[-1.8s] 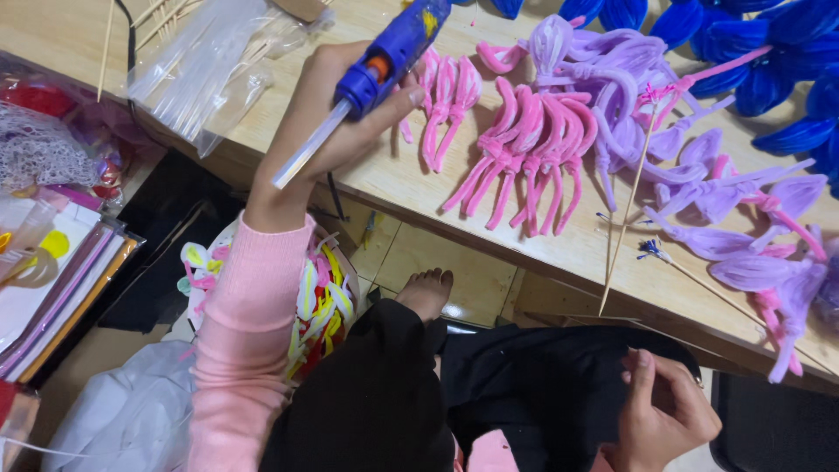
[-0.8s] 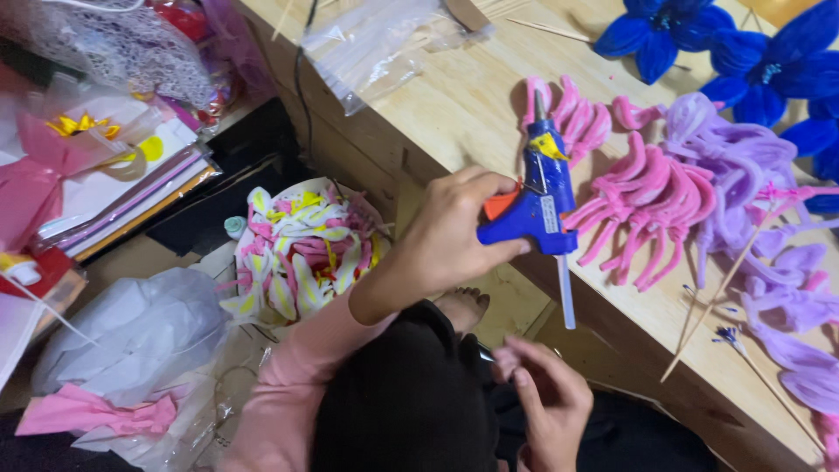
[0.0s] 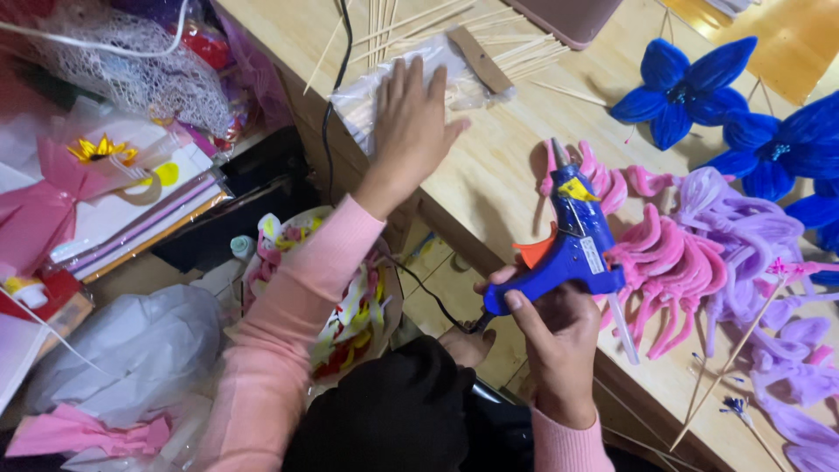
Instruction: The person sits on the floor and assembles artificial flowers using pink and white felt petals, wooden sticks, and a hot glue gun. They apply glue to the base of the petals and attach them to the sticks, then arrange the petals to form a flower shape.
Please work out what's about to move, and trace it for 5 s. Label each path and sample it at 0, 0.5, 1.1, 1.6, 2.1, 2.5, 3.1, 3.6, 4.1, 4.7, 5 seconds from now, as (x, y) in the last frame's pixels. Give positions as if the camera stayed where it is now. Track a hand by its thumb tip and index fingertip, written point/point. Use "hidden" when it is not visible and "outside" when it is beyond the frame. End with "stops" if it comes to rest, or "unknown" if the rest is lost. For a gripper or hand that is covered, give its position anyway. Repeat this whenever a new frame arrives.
blue hot glue gun: (574, 239) (520, 145) (524, 152) (524, 144) (525, 148) (514, 129) (520, 122) (514, 124) (572, 147) (601, 189) (539, 174)
pink and white petal: (549, 157) (549, 157) (549, 157) (549, 157) (549, 157) (549, 157) (549, 157) (549, 157) (549, 157) (549, 157) (538, 194)
left hand: (468, 112)/(440, 60) (466, 107)/(443, 59) (461, 110)/(444, 64) (459, 113)/(442, 67) (455, 104)/(434, 55) (452, 97)/(431, 40) (466, 73)/(459, 48) (504, 166)/(493, 123) (566, 179)/(551, 157) (595, 225)/(583, 206) (574, 216)/(552, 208)
right hand: (510, 293)/(510, 274) (466, 182)/(471, 195) (481, 191)/(481, 192) (483, 185)/(492, 192) (475, 199)/(491, 195) (470, 190)/(495, 174) (512, 238)/(523, 223) (558, 223)/(565, 211) (557, 232)/(561, 226) (593, 289)/(604, 276) (629, 333)/(640, 316)

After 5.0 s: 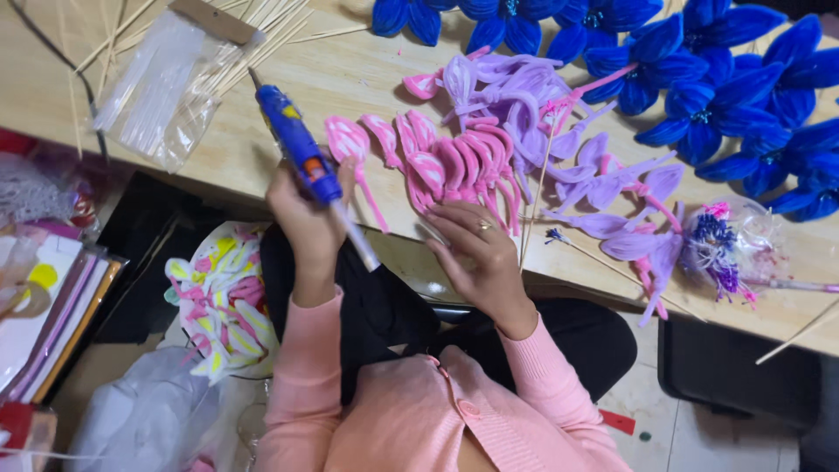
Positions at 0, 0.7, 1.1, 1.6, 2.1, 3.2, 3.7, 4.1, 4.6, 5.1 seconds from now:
blue hot glue gun: (299, 144) (438, 246) (451, 277) (466, 286) (461, 281) (465, 291) (473, 292) (335, 174) (322, 130) (334, 145)
pink and white petal: (347, 144) (549, 218) (558, 229) (570, 235) (567, 238) (577, 237) (579, 238) (654, 247) (647, 281) (608, 283)
pink and white petal: (380, 135) (380, 135) (380, 135) (380, 135) (380, 135) (380, 135) (380, 135) (380, 135) (380, 135) (367, 83)
left hand: (356, 162)/(334, 164) (430, 293)/(439, 260) (462, 311)/(431, 284) (478, 318)/(448, 288) (473, 309)/(433, 290) (481, 318)/(454, 289) (487, 319)/(446, 298) (359, 195)/(336, 210) (333, 151)/(324, 127) (368, 102)/(363, 99)
right hand: (428, 238)/(428, 222) (568, 233)/(564, 229) (577, 245)/(571, 244) (586, 250)/(582, 247) (583, 252)/(580, 251) (592, 252)/(586, 251) (596, 255)/(591, 252) (654, 271)/(666, 260) (648, 298)/(654, 290) (613, 300)/(618, 293)

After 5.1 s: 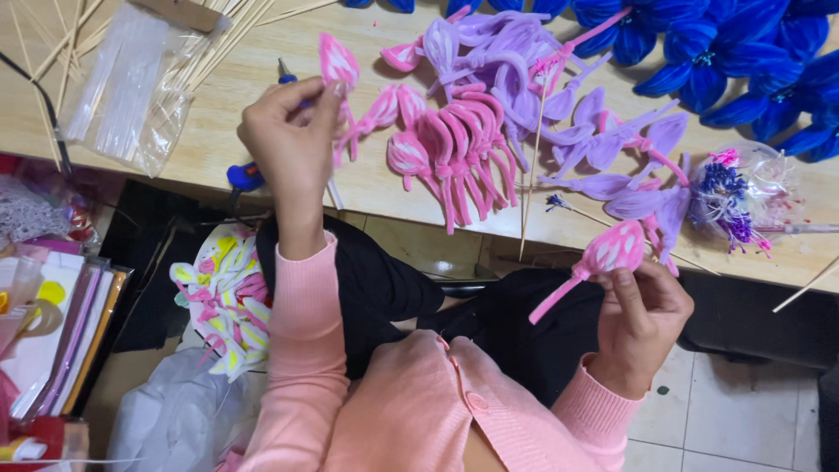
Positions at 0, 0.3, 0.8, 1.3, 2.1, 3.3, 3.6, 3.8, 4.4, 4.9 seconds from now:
pink and white petal: (612, 250) (601, 246) (601, 244) (587, 274) (586, 238) (566, 228) (563, 229) (561, 227) (572, 237) (566, 243)
pink and white petal: (338, 66) (328, 53) (350, 82) (508, 209) (508, 228) (512, 223) (512, 219) (513, 226) (515, 241) (511, 238)
pink and white petal: (381, 110) (386, 109) (362, 146) stops
left hand: (343, 87)/(338, 83) (327, 77)/(327, 68) (345, 101)/(342, 102) (494, 223)/(493, 220) (502, 253)/(494, 244) (513, 242)/(506, 245) (513, 242)/(505, 247) (514, 249)/(504, 253) (513, 261)/(499, 268) (505, 258)/(495, 261)
right hand: (618, 268)/(623, 261) (603, 265)/(606, 255) (607, 263)/(611, 258) (587, 293)/(582, 283) (576, 260)/(583, 253) (556, 248)/(562, 246) (537, 255)/(555, 246) (542, 254)/(559, 247) (551, 260)/(568, 256) (543, 263)/(558, 257)

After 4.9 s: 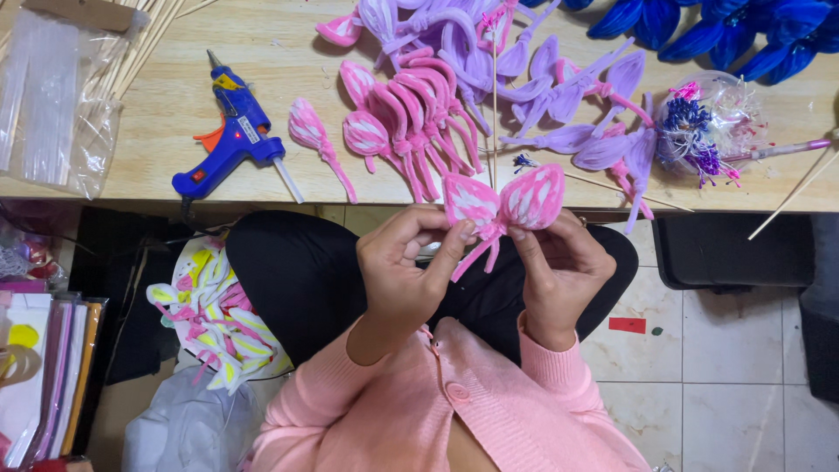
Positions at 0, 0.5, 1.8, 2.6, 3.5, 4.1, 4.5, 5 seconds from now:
pink and white petal: (531, 199) (527, 199) (541, 235) (526, 229) (531, 253) (520, 285) (498, 282) (471, 290)
pink and white petal: (471, 202) (472, 201) (479, 241) (473, 230) (469, 265) (465, 295) (448, 300) (415, 328)
left hand: (467, 224)/(458, 229) (473, 224)/(462, 227) (482, 275)/(482, 268) (477, 263)/(477, 256) (482, 284)/(475, 285) (478, 316)/(470, 320) (455, 323)/(454, 320) (433, 344)/(432, 343)
right hand: (511, 224)/(526, 215) (503, 223)/(518, 216) (515, 276)/(529, 265) (501, 260)/(515, 261) (493, 270)/(501, 276) (487, 300)/(493, 302) (471, 307)/(478, 304) (441, 331)/(458, 314)

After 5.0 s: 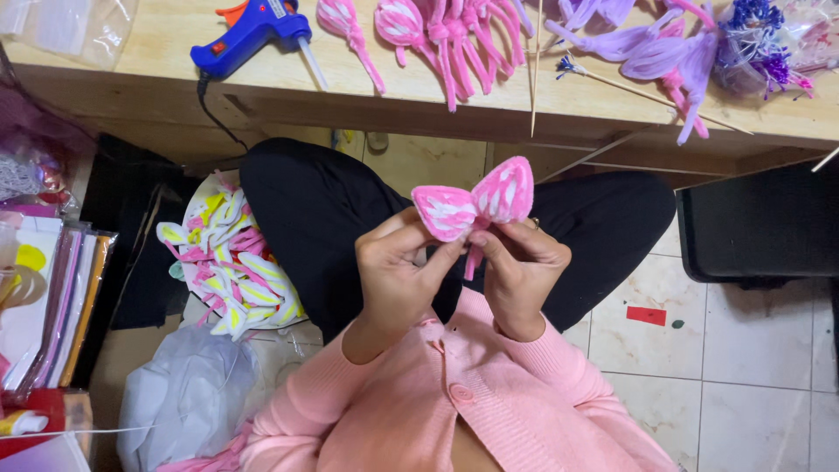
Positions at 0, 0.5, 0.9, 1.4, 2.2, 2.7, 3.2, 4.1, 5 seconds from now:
pink and white petal: (505, 191) (493, 205) (498, 195) (512, 199) (543, 239) (521, 231) (529, 236) (514, 251) (514, 235)
pink and white petal: (444, 212) (432, 238) (439, 230) (450, 221) (517, 227) (475, 202) (473, 240) (479, 222) (459, 224)
left hand: (464, 231)/(463, 229) (452, 246)/(452, 257) (463, 245)/(458, 248) (474, 241)/(466, 234) (481, 246)/(480, 228) (467, 239)/(464, 221) (485, 253)/(489, 248) (483, 250)/(482, 249) (473, 252)/(478, 251)
right hand: (468, 237)/(489, 220) (476, 239)/(485, 229) (474, 247)/(492, 226) (483, 241)/(492, 238) (480, 247)/(488, 244) (502, 259)/(512, 239) (513, 238)/(507, 252) (480, 222)/(473, 213) (502, 242)/(491, 202)

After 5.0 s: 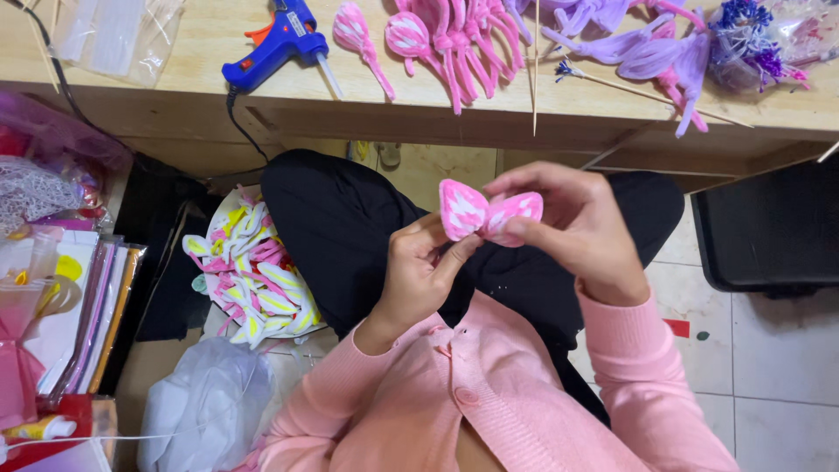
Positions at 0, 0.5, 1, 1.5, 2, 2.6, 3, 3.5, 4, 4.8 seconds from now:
blue hot glue gun: (286, 35) (286, 35) (286, 35) (286, 35) (286, 35) (286, 35) (286, 35) (295, 19) (393, 133) (438, 157)
pink and white petal: (514, 216) (502, 206) (510, 191) (519, 208) (514, 220) (534, 234) (525, 173) (531, 113) (532, 110) (555, 125)
pink and white petal: (463, 210) (447, 207) (456, 201) (473, 204) (454, 241) (477, 227) (481, 171) (497, 112) (489, 100) (510, 106)
left hand: (477, 235)/(481, 235) (470, 232)/(471, 247) (465, 229)/(461, 240) (481, 241)/(476, 242) (475, 232)/(465, 262) (471, 239)/(465, 249) (466, 203)/(459, 195) (308, 65)/(271, 46) (419, 218)/(382, 156) (461, 221)/(392, 199)
right hand: (502, 220)/(492, 186) (501, 220)/(485, 177) (486, 226)/(489, 216) (483, 251)/(495, 240) (497, 252)/(496, 259) (483, 246)/(486, 255) (484, 205)/(496, 213) (496, 143)/(490, 150) (495, 138)/(489, 151) (514, 154)/(507, 166)

